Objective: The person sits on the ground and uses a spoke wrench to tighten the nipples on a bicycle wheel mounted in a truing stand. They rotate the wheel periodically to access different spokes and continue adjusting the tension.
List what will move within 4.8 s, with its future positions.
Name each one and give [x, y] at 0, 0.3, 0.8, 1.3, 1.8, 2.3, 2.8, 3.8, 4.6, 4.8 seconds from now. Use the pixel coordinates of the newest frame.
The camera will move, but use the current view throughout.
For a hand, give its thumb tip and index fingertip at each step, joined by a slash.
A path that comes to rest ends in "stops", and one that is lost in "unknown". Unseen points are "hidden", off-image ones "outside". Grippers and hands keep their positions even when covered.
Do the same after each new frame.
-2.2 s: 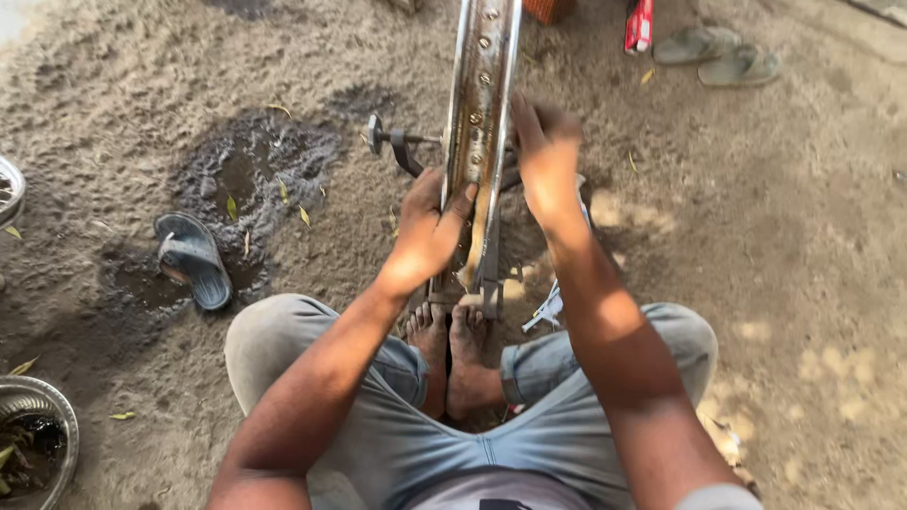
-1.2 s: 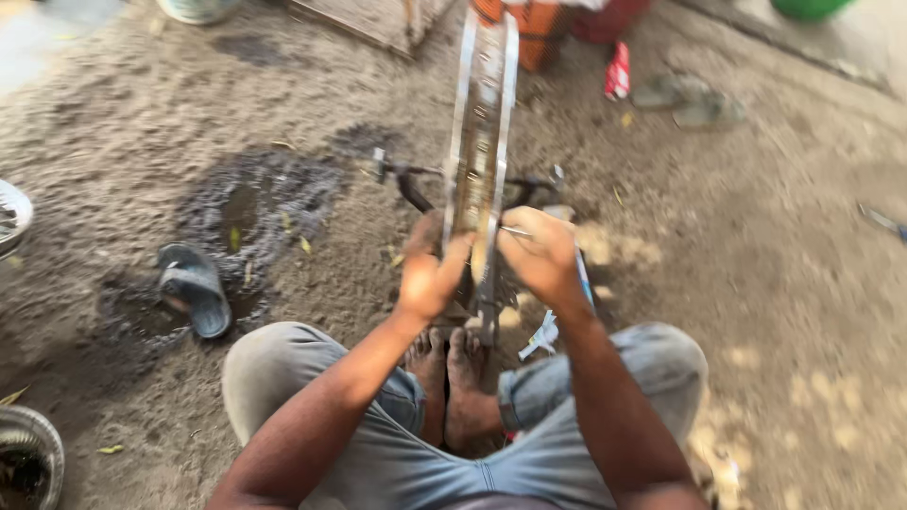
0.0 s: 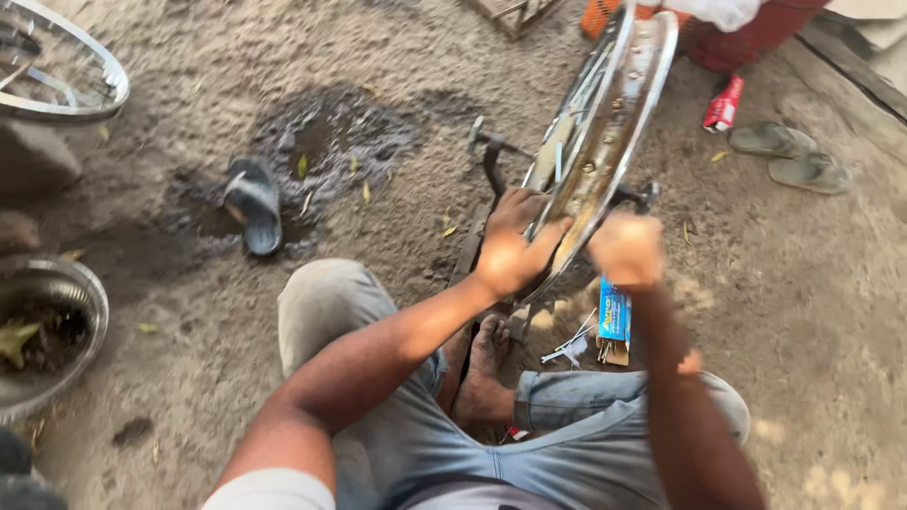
chrome spoked wheel: [595, 149] [596, 140] [601, 143] [602, 146] [587, 167] [552, 170] [531, 213] [528, 263] stops
small metal spoke wrench: [616, 222] [617, 218] [604, 262] [594, 296] [586, 323] [620, 332] [574, 301] [541, 315] stops
left hand: [564, 223]/[559, 209] [561, 232]/[558, 216] [560, 251]/[561, 231] [586, 188]/[577, 133] [590, 180]/[594, 161] [468, 256]/[487, 232] [475, 252]/[487, 227] [497, 314]/[528, 279] [503, 321]/[525, 285] [511, 316]/[524, 283]
right hand: [579, 228]/[585, 221] [596, 227]/[616, 213] [557, 244]/[562, 243] [600, 306]/[597, 315] [589, 332]/[581, 334] [635, 321]/[626, 311] [563, 302]/[572, 302] [528, 310]/[530, 319] stops

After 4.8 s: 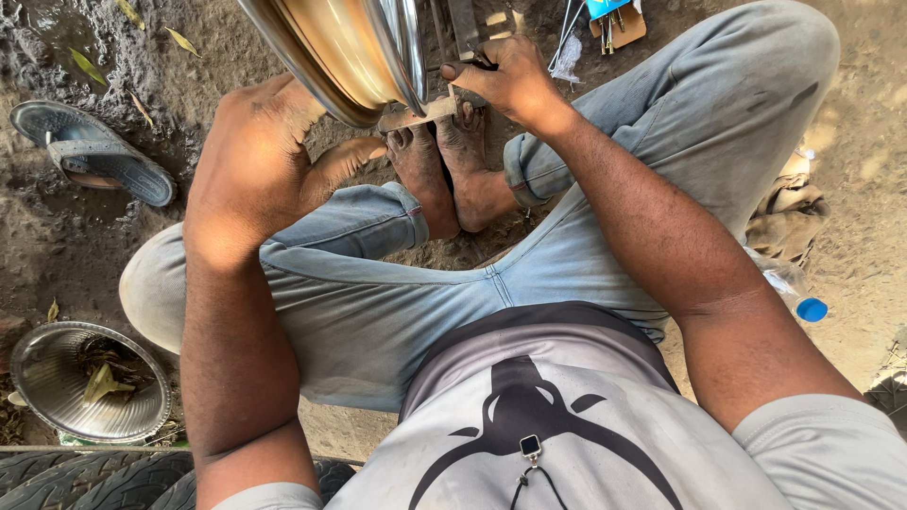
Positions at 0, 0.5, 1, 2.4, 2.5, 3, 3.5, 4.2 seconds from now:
left hand: [383, 155]/[359, 94] [371, 142]/[349, 97] [377, 144]/[351, 95] [379, 122]/[377, 111] [385, 120]/[382, 114] [292, 104]/[284, 66] [340, 91]/[269, 58] [336, 93]/[315, 63]
right hand: [448, 74]/[460, 74] [452, 60]/[474, 85] [453, 57]/[476, 88] [449, 72]/[481, 89] [448, 71]/[485, 89] [442, 73]/[472, 78] [442, 77]/[475, 84] [441, 76]/[479, 87]

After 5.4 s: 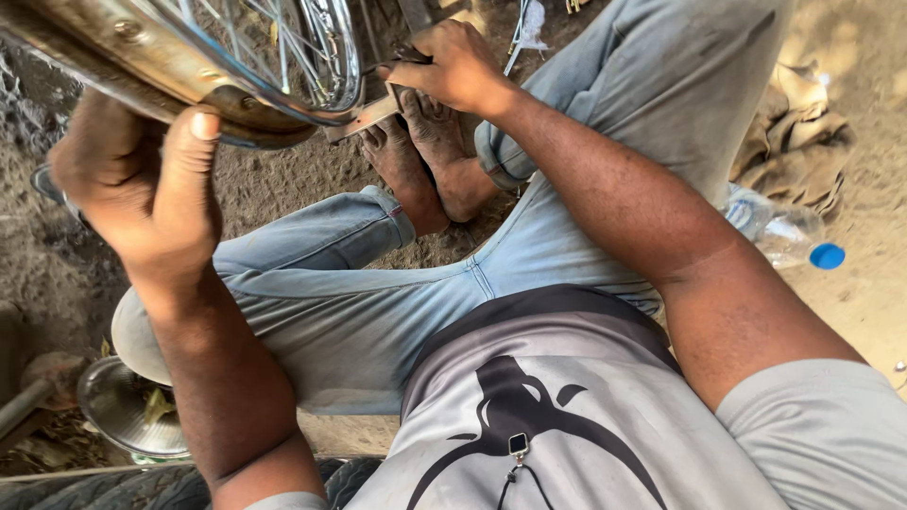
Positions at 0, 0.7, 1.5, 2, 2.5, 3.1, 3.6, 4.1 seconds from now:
chrome spoked wheel: [227, 57] [229, 21] outside outside outside outside outside outside
small metal spoke wrench: [410, 55] [395, 30] outside hidden hidden outside outside outside
left hand: [196, 108]/[191, 96] [290, 107]/[270, 88] [237, 48]/outside [213, 54]/outside [225, 60]/[189, 11] [219, 86]/[206, 43] [211, 76]/[165, 25] unknown
right hand: [385, 74]/[430, 74] [385, 39]/[380, 20] outside outside outside [285, 15]/outside outside [497, 7]/[505, 16]

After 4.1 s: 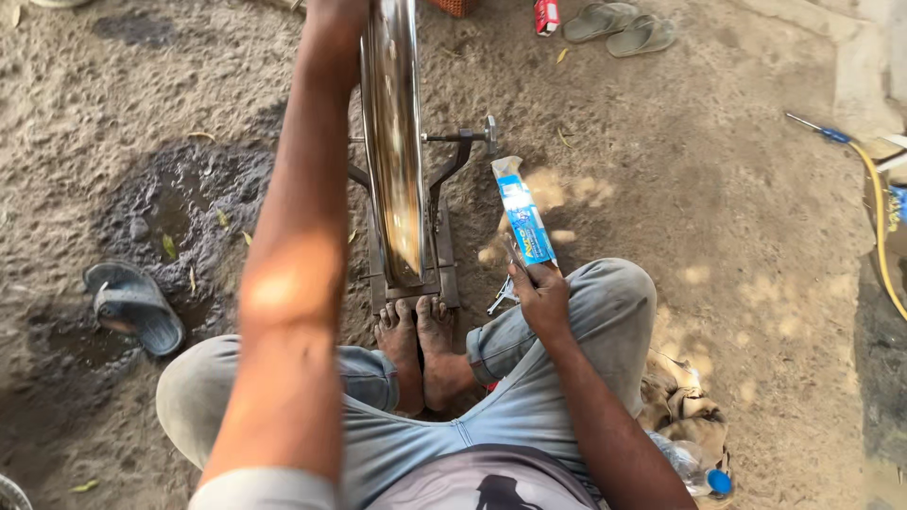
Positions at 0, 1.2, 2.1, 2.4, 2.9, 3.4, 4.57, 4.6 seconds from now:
chrome spoked wheel: [395, 135] [389, 249] stops
small metal spoke wrench: [514, 258] [444, 271] stops
left hand: [382, 6]/[383, 13] [368, 268]/[357, 263] [379, 281]/[376, 263] [377, 294]/[385, 272] [397, 301]/[400, 273] [400, 297]/[399, 274] [404, 289]/[403, 273] [403, 289]/[402, 273]
right hand: [515, 273]/[517, 280] [438, 280]/[442, 262] stops

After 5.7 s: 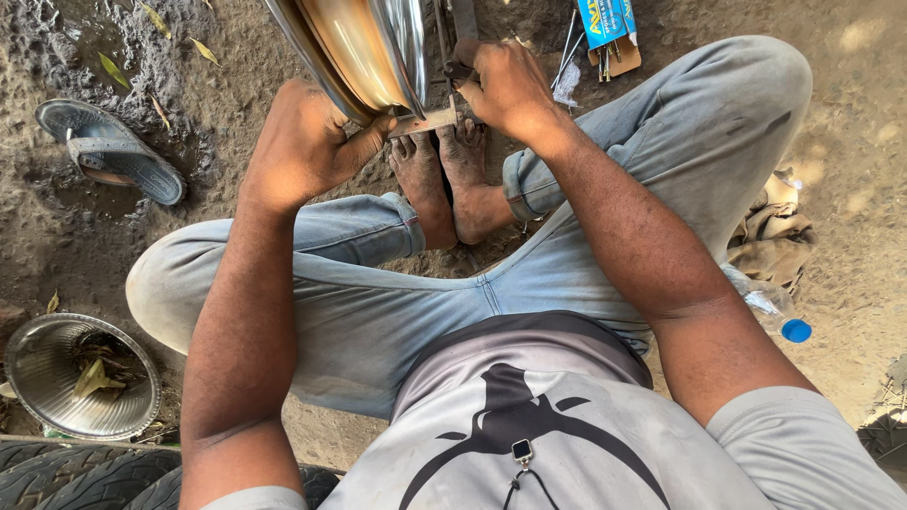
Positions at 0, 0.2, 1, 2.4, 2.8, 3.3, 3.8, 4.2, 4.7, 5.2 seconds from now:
chrome spoked wheel: [354, 51] [357, 54] [357, 37] [352, 43] [354, 47] [349, 51] [340, 43] [336, 47] [333, 47] [342, 46]
small metal spoke wrench: [458, 69] [460, 70] [450, 73] [453, 73] [452, 73] [451, 74] [445, 75] [449, 71] [446, 73] [433, 46]
left hand: [392, 122]/[389, 110] [392, 123]/[388, 111] [318, 83]/[274, 33] [375, 99]/[303, 13] [377, 98]/[317, 24] [393, 130]/[386, 115] [391, 133]/[390, 121] [405, 135]/[400, 109] [408, 124]/[404, 104] [378, 128]/[367, 94]
right hand: [462, 81]/[460, 63] [462, 80]/[461, 59] [458, 84]/[460, 60] [465, 84]/[458, 52] [465, 86]/[460, 59] [462, 84]/[458, 56] [459, 82]/[464, 71] [461, 82]/[461, 63] [461, 81]/[458, 65] [469, 65]/[479, 43]

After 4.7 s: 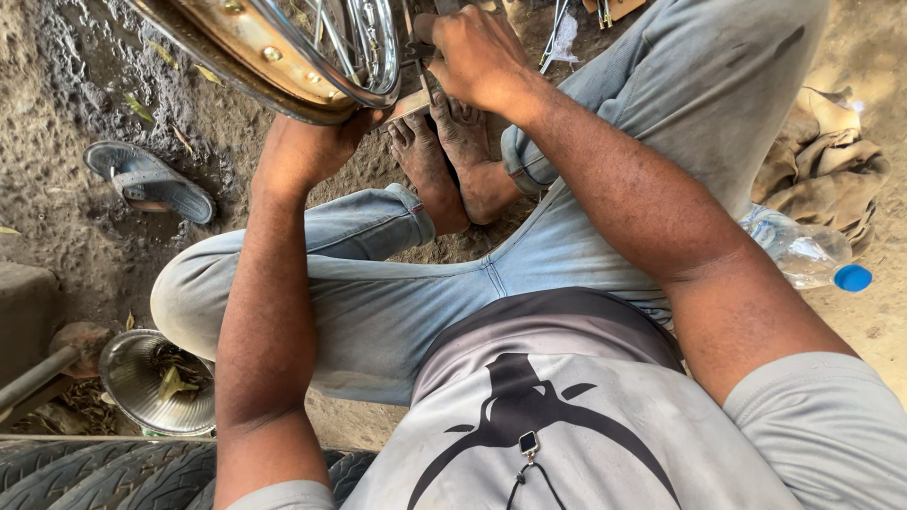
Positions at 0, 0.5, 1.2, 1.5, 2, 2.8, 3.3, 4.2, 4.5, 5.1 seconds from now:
chrome spoked wheel: [291, 48] [282, 45] outside outside outside outside outside outside outside outside
small metal spoke wrench: [419, 51] [389, 25] outside outside hidden hidden hidden hidden [363, 17] outside
left hand: [380, 112]/[375, 92] [336, 122]/[320, 90] outside outside outside outside outside outside outside outside
right hand: [436, 56]/[430, 40] [442, 37]/[448, 11] outside outside outside outside outside outside [336, 7]/[350, 12] outside

